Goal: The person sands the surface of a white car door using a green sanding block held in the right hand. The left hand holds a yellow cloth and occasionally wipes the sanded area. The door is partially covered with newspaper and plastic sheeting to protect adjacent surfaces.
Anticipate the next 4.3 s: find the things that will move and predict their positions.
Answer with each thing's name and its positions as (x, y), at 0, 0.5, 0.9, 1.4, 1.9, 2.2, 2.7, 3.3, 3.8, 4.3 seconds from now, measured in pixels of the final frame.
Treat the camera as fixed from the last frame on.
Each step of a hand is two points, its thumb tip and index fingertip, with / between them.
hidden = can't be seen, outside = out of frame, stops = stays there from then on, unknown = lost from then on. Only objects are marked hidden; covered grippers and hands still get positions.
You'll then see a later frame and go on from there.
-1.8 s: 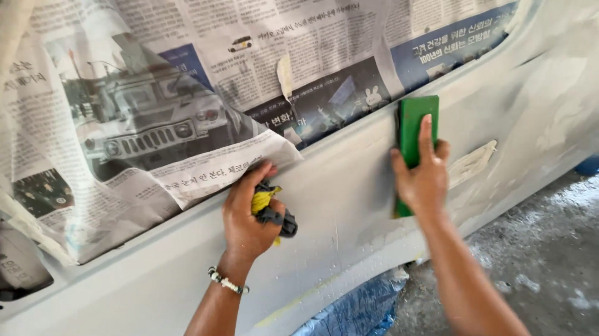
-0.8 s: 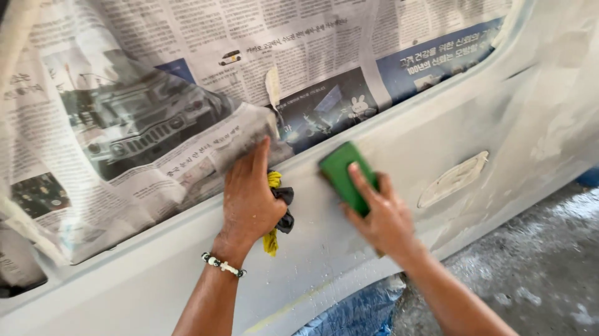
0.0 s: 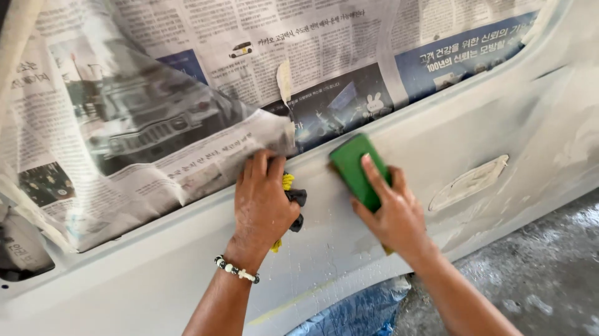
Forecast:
green sanding block with sandpaper: (366, 184) (376, 174) (380, 170) (379, 172) (380, 172) (384, 170) (401, 161) (439, 143) (388, 170) (318, 204)
yellow and grey cloth: (290, 203) (299, 185) (299, 183) (295, 185) (300, 191) (300, 195) (279, 216) (274, 235) (273, 238) (267, 288)
left hand: (288, 194)/(284, 160) (303, 146)/(290, 132) (288, 139)/(290, 134) (291, 167)/(303, 136) (291, 177)/(308, 139) (288, 181)/(302, 140) (272, 211)/(271, 171) (269, 213)/(267, 205) (258, 236)/(269, 219) (266, 276)/(273, 255)
right hand: (354, 204)/(368, 156) (359, 189)/(378, 140) (363, 188)/(379, 141) (362, 189)/(380, 141) (361, 189)/(381, 140) (367, 188)/(384, 139) (384, 174)/(404, 129) (409, 141)/(450, 107) (376, 151)/(412, 138) (298, 207)/(322, 180)

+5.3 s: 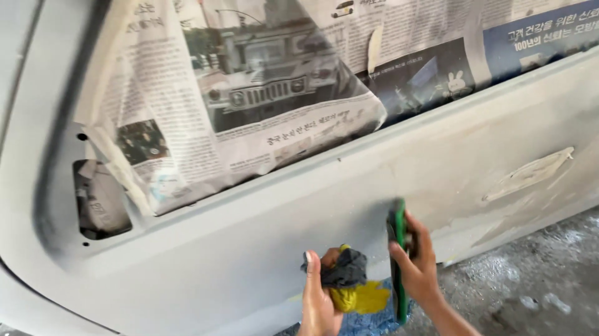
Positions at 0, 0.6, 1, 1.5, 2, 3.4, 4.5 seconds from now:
green sanding block with sandpaper: (400, 259) (340, 301) (351, 323) (361, 300) (394, 239) (368, 181) (324, 210)
yellow and grey cloth: (348, 280) (316, 306) (267, 256) (345, 156) (324, 234) (256, 223) (256, 220)
left hand: (319, 253)/(343, 251) (314, 291)/(326, 283) (278, 270)/(272, 253) (351, 158)/(351, 157) (325, 240)/(325, 235) (258, 230)/(265, 219) (254, 223)/(281, 209)
right hand: (393, 245)/(405, 214) (344, 284)/(349, 265) (364, 302)/(369, 292) (365, 275)/(372, 253) (390, 218)/(421, 190) (356, 160)/(394, 136) (320, 199)/(347, 164)

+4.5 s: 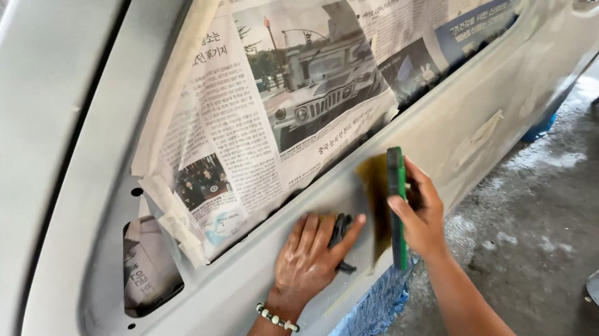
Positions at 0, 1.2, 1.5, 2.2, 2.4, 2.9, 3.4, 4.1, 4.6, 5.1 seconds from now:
green sanding block with sandpaper: (397, 207) (407, 165) (378, 205) (380, 189) (406, 169) (419, 162) (332, 233) (290, 256) (338, 238) (267, 280)
yellow and grey cloth: (340, 238) (333, 243) (318, 258) (343, 234) (342, 235) (347, 233) (297, 306) outside outside hidden
left hand: (335, 242)/(365, 218) (338, 247)/(346, 243) (327, 252)/(315, 240) (342, 241)/(353, 203) (343, 237)/(357, 208) (351, 233)/(363, 219) (280, 291)/(275, 272) outside/(253, 322) outside unknown
right hand: (390, 198)/(402, 160) (395, 150)/(424, 126) (361, 210)/(382, 173) (355, 197)/(383, 163) (387, 164)/(411, 134) (409, 148)/(436, 127) (309, 243)/(327, 212) (272, 265)/(287, 237) (310, 219)/(334, 202) (258, 266)/(275, 241)

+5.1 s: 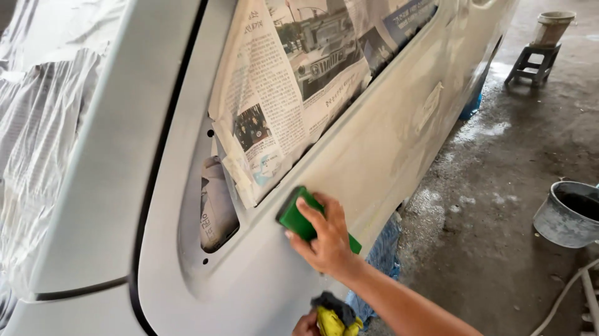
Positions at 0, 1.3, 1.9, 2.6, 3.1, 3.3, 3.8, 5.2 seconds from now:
green sanding block with sandpaper: (309, 221) (331, 225) (351, 169) (352, 157) (282, 251) (307, 219) (267, 260) (302, 233)
yellow and grey cloth: hidden (334, 171) (316, 195) (292, 228) (238, 323) (226, 322) (208, 321) outside
right hand: (297, 215)/(310, 186) (299, 218)/(307, 188) (338, 163)/(348, 141) (332, 150)/(348, 129) (280, 223)/(288, 206) (269, 219)/(275, 197) (264, 240)/(280, 213) (277, 225)/(295, 196)

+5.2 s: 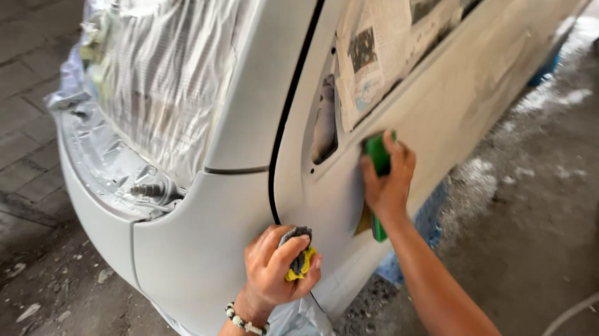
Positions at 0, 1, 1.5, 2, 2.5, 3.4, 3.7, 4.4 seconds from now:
green sanding block with sandpaper: (378, 177) (352, 193) (320, 205) (352, 189) (340, 209) (345, 183) (347, 186) (328, 199)
yellow and grey cloth: (299, 254) (297, 249) (294, 255) (294, 251) (307, 243) (303, 245) (302, 246) (307, 248)
left hand: (317, 249)/(304, 234) (308, 253)/(299, 240) (307, 253)/(297, 241) (304, 251)/(296, 239) (312, 251)/(309, 226) (307, 252)/(305, 231) (307, 252)/(304, 232) (313, 248)/(309, 228)
right hand: (355, 169)/(377, 143) (330, 181)/(347, 154) (323, 192)/(334, 165) (336, 171)/(356, 144) (327, 207)/(336, 172) (332, 174)/(345, 151) (331, 178)/(346, 154) (324, 187)/(339, 160)

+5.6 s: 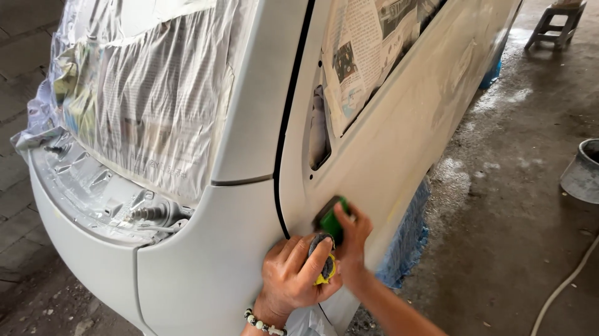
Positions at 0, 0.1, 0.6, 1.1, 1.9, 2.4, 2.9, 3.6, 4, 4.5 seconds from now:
green sanding block with sandpaper: (332, 224) (352, 203) (322, 210) (325, 251) (328, 264) (312, 220) (317, 208) (359, 185) (361, 188) (368, 173)
yellow and grey cloth: (324, 259) (323, 257) (295, 256) (283, 255) (289, 258) (290, 263) (294, 261) (298, 259) (301, 259) (312, 245)
left hand: (332, 259)/(326, 237) (333, 259)/(327, 237) (311, 257)/(298, 233) (298, 253)/(285, 231) (304, 257)/(291, 234) (305, 261)/(294, 237) (308, 263)/(298, 237) (311, 260)/(302, 234) (313, 259)/(304, 235) (317, 245)/(315, 226)
right hand: (330, 217)/(349, 194) (342, 195)/(361, 173) (308, 226)/(326, 200) (310, 250)/(326, 228) (311, 262)/(326, 241) (300, 240)/(315, 214) (306, 227)/(326, 199) (348, 171)/(365, 153) (353, 169)/(371, 152) (357, 156)/(375, 140)

